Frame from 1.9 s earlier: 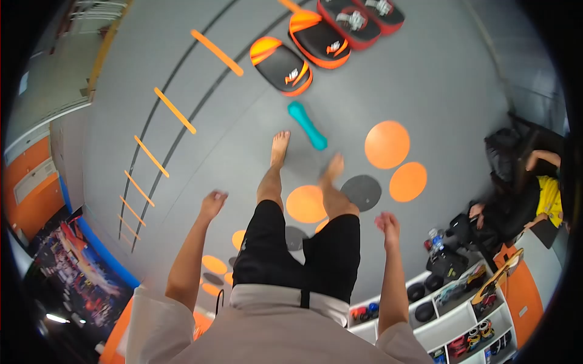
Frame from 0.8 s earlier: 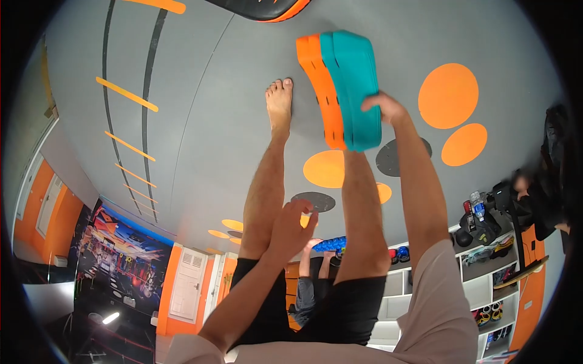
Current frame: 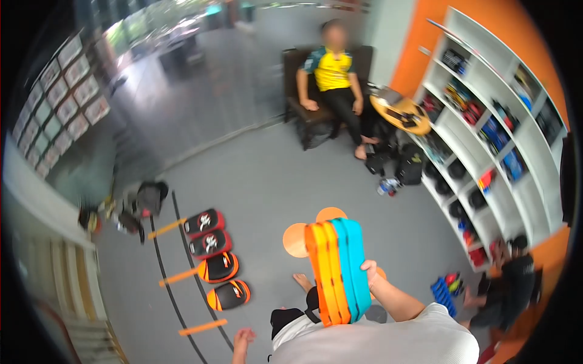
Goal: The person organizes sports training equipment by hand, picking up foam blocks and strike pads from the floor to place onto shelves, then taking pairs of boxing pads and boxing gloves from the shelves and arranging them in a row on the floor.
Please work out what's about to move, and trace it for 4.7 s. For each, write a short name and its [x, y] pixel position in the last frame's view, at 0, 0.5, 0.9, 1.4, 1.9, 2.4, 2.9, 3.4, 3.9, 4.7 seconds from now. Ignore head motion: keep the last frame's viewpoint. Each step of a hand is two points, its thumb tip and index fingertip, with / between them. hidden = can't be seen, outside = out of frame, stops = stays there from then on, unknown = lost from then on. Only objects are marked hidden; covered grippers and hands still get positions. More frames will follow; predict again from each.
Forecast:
teal and orange foam block stack: [338, 270] [432, 283] [478, 266] [485, 241] [488, 208] [504, 196] [500, 182] stops
left hand: [247, 330]/[250, 330] [304, 281]/[301, 277] [469, 225]/[467, 217] [463, 203]/[461, 205] [445, 172]/[442, 175] [462, 173]/[461, 176] [437, 187]/[437, 191] [449, 182]/[448, 185] [473, 196]/[472, 199] [484, 204]/[482, 208]
right hand: [360, 268]/[336, 263] [442, 294]/[436, 276] [485, 277]/[478, 264] [493, 247]/[489, 242] [496, 212]/[492, 211] [510, 198]/[506, 197] [505, 182]/[502, 184] [502, 180]/[498, 182] [499, 173]/[496, 173] [492, 177]/[491, 179]

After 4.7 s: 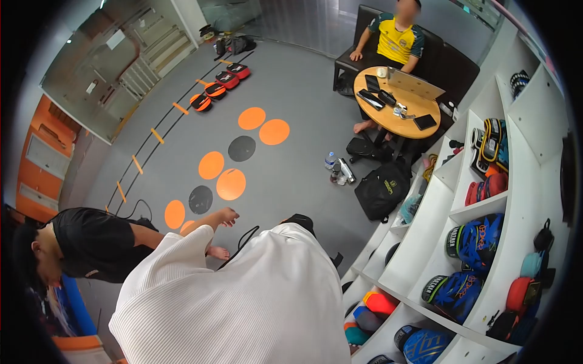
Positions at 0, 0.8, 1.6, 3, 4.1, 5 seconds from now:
black and orange strike pad: [200, 103] [200, 103] [200, 103] [200, 103] [165, 69] [151, 62]
left hand: [238, 217]/[237, 218] [193, 198]/[194, 199] [151, 177]/[152, 181] [168, 77]/[168, 78] [160, 51]/[161, 54] [147, 41]/[149, 44]
right hand: [355, 304]/[351, 301] [300, 243]/[297, 245] [255, 114]/[256, 118] [189, 70]/[190, 72] [167, 45]/[172, 47] [142, 52]/[144, 53]

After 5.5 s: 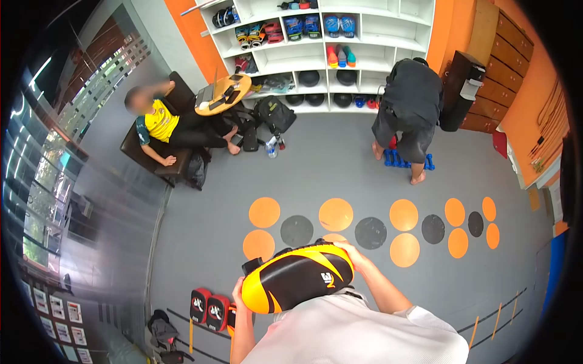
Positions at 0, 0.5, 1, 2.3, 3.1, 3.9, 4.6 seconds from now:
black and orange strike pad: [297, 278] [285, 198] [294, 126] [295, 50] [309, 49] [317, 46] [317, 46]
left hand: [238, 279]/[249, 273] [230, 177]/[240, 175] [265, 107]/[263, 105] [286, 44]/[282, 53] [286, 52]/[289, 55] [311, 73]/[311, 75] [308, 94]/[306, 96]
right hand: [334, 241]/[326, 248] [311, 152]/[302, 156] [319, 91]/[311, 97] [293, 43]/[293, 49] [312, 40]/[312, 44] [312, 53]/[312, 62] [278, 79]/[282, 83]

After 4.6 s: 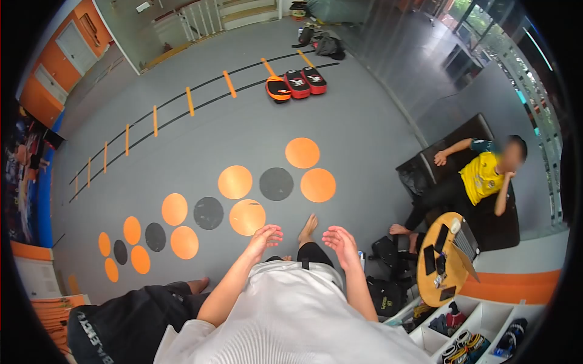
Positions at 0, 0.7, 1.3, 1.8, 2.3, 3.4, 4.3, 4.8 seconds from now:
black and orange strike pad: [278, 89] [278, 89] [278, 89] [278, 89] [278, 89] [266, 75] [267, 4] [251, 18]
left hand: [274, 229]/[280, 230] [232, 126]/[236, 128] [197, 47]/[200, 50] [230, 22]/[231, 26] outside/[257, 2] [276, 54]/[275, 57] outside outside
right hand: [340, 230]/[331, 229] [314, 67]/[308, 72] [273, 23]/[269, 26] [274, 11]/[271, 13] outside [282, 65]/[282, 70] outside [232, 4]/[233, 11]

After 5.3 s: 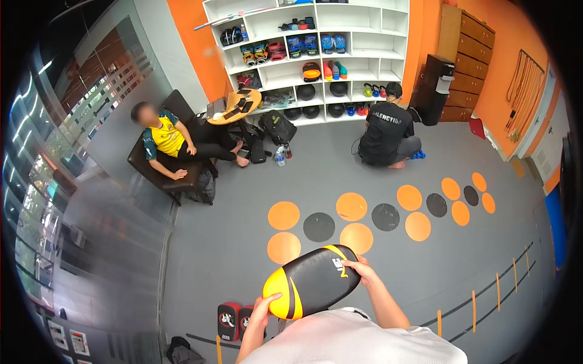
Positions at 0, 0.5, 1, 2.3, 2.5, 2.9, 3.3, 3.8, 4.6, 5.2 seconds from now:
black and orange strike pad: [312, 281] [292, 195] [296, 139] [298, 57] [304, 58] [304, 59] [295, 59] [293, 61] stops
left hand: [279, 294]/[278, 290] [255, 180]/[257, 182] [273, 117]/[273, 122] [300, 54]/[301, 50] [306, 56]/[306, 51] [301, 51]/[300, 51] [293, 54]/[290, 59] [298, 57]/[287, 56] [291, 64]/[291, 69] [296, 65]/[296, 67]
right hand: [342, 262]/[344, 256] [314, 172]/[320, 171] [316, 123]/[319, 128] [304, 51]/[302, 54] [310, 54]/[308, 56] [311, 52]/[310, 56] [301, 53]/[302, 56] [293, 55]/[298, 54] [314, 59]/[314, 60] [309, 50]/[308, 51]

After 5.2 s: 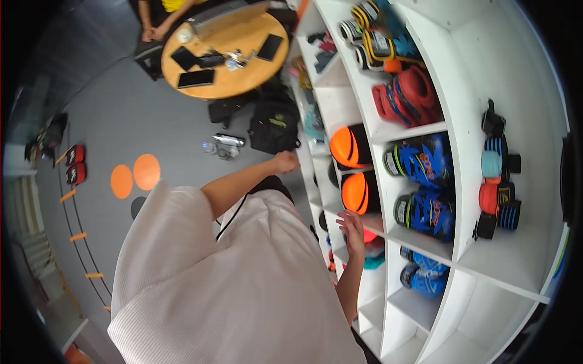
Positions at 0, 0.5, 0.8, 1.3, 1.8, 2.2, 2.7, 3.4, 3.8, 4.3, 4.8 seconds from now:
black and red strike pad: [77, 173] [77, 173] [77, 173] [77, 173] [77, 173] [77, 173] [77, 173] [77, 173] [71, 183] [31, 179] [21, 190]
left hand: [298, 167]/[295, 167] [171, 253]/[176, 252] [159, 276]/[161, 277] [103, 282]/[107, 280] [80, 271]/[83, 268] [71, 277]/[73, 275] [36, 244]/[38, 244] [55, 178]/[57, 180] [55, 173]/[58, 175] [18, 175]/[21, 169] unknown
right hand: [345, 218]/[344, 212] [266, 235]/[264, 230] [197, 222]/[195, 217] [107, 226]/[109, 226] [47, 200]/[49, 202] [38, 215]/[40, 215] [32, 184]/[34, 185] [63, 164]/[68, 163] [62, 166]/[67, 167] [18, 171]/[23, 164] unknown

